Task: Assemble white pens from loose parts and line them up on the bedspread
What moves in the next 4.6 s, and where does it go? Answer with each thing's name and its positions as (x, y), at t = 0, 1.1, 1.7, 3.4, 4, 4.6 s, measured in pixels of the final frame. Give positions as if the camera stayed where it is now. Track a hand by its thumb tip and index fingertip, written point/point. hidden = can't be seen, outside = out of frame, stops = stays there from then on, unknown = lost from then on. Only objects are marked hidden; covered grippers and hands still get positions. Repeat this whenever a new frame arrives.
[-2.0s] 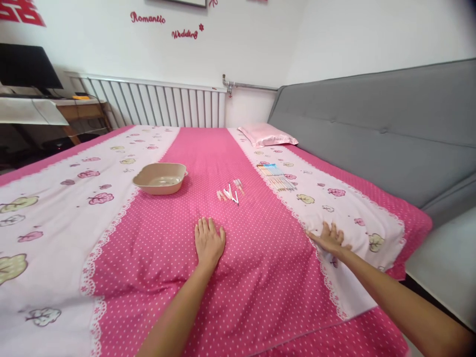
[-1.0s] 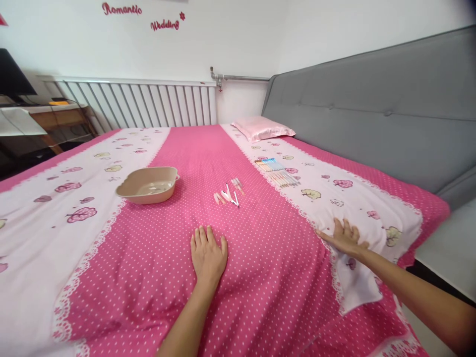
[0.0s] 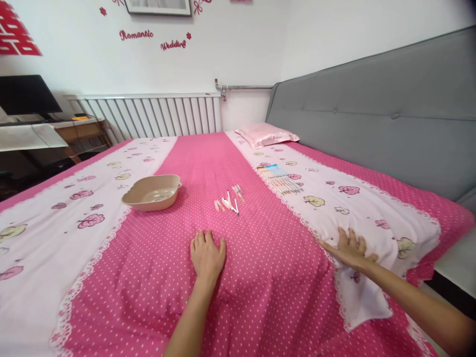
left hand: (221, 238)/(208, 231) (241, 245)/(233, 231) (316, 323)/(314, 269) (329, 308)/(334, 280) unknown

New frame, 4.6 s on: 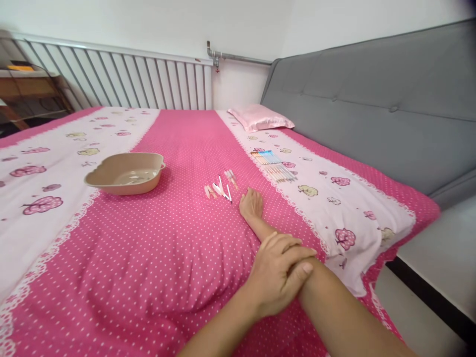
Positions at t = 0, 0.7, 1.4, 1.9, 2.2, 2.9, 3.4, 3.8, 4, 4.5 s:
left hand: (314, 269)/(322, 256) (310, 299)/(324, 294) (309, 301)/(323, 296) (309, 298)/(325, 292) (309, 298)/(325, 293) (308, 296)/(326, 289) (250, 229)/(260, 209) (210, 218)/(202, 204) (210, 222)/(200, 211) unknown

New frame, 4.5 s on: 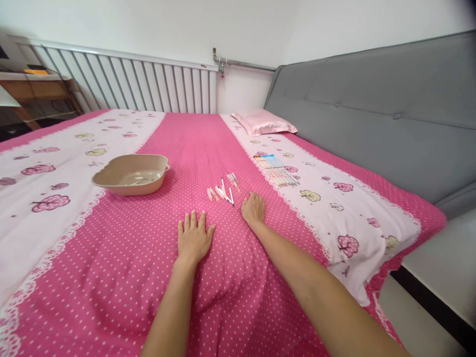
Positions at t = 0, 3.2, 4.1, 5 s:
right hand: (248, 199)/(250, 194) outside/(356, 349) unknown

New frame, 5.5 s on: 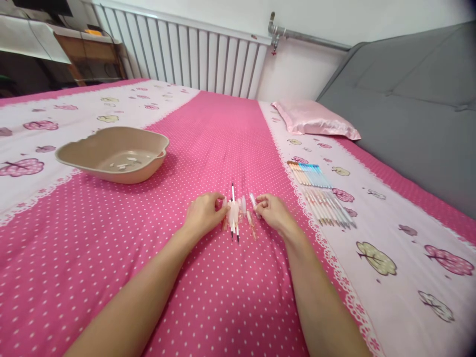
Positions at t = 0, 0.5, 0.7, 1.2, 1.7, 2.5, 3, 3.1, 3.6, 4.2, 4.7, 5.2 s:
white pen refill with dark tip: (233, 194) (233, 194) (233, 194) (233, 194) (233, 194) (254, 177) (270, 180) (273, 179) (272, 182) (265, 182) (259, 185) (251, 188)
translucent pink pen grip section: (225, 204) (224, 209) (223, 209) hidden hidden (223, 193) (229, 193) (230, 194) (233, 196) (233, 198) (235, 201) (238, 200)
left hand: (226, 207)/(224, 205) (222, 209)/(229, 204) (217, 210)/(225, 202) (223, 207)/(227, 203) (225, 205)/(222, 208) (228, 193)/(225, 192) (231, 193)/(233, 190) (231, 194)/(234, 191) (228, 198)/(235, 194) (232, 201)/(239, 197) (236, 202)/(242, 196) (240, 203)/(246, 195)
right hand: (256, 207)/(254, 201) (254, 208)/(248, 205) (249, 212)/(246, 209) (241, 212)/(234, 201) (230, 207)/(227, 200) (256, 192)/(250, 174) (268, 183)/(264, 178) (274, 182)/(267, 177) (274, 183)/(280, 166) (266, 184)/(283, 163) (262, 185)/(278, 164) (252, 188)/(260, 168)

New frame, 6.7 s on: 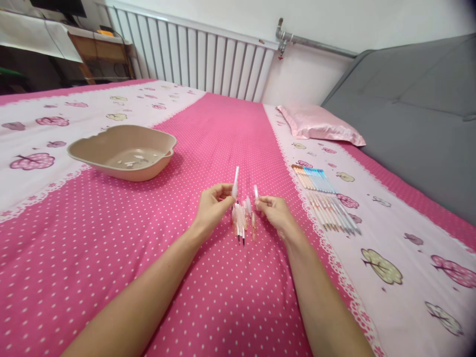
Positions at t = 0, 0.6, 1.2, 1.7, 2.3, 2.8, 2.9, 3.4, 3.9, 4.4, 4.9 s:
white pen refill with dark tip: (236, 181) (252, 195) (257, 200) (257, 197) (256, 194) (254, 193) (254, 193) (254, 192) (253, 193) hidden hidden
translucent pink pen grip section: (234, 191) (248, 205) (251, 211) (251, 210) (250, 207) stops
pinkish-white pen barrel with clip: (256, 194) (277, 173) (276, 171) (271, 172) (265, 173) (262, 175) (262, 175) (261, 175) (259, 176) stops
left hand: (237, 199)/(240, 191) (248, 214)/(254, 206) (251, 220)/(258, 216) (252, 219)/(258, 215) (250, 216)/(257, 210) (250, 214)/(257, 207) (250, 215)/(257, 207) (251, 213)/(257, 206) (251, 213)/(257, 208) stops
right hand: (254, 202)/(253, 202) (271, 181)/(268, 177) (268, 182)/(266, 174) (264, 183)/(262, 176) (259, 187)/(256, 180) (256, 188)/(253, 182) (256, 188)/(253, 182) (255, 189)/(252, 184) (253, 191)/(249, 182) (251, 192)/(248, 184) (250, 195)/(254, 190)

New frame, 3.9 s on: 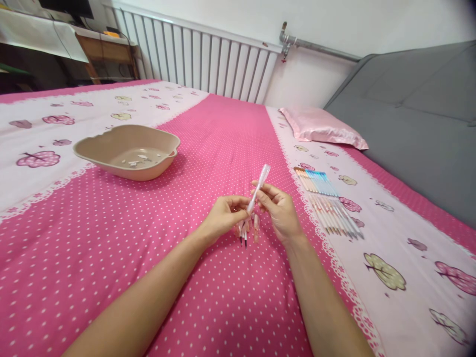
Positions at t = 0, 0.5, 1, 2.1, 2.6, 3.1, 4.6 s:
right hand: (256, 192)/(252, 183) (255, 194)/(252, 185) (253, 196)/(258, 192) (255, 195)/(258, 180) (256, 194)/(258, 181) (259, 192)/(257, 178) (259, 193)/(255, 177)

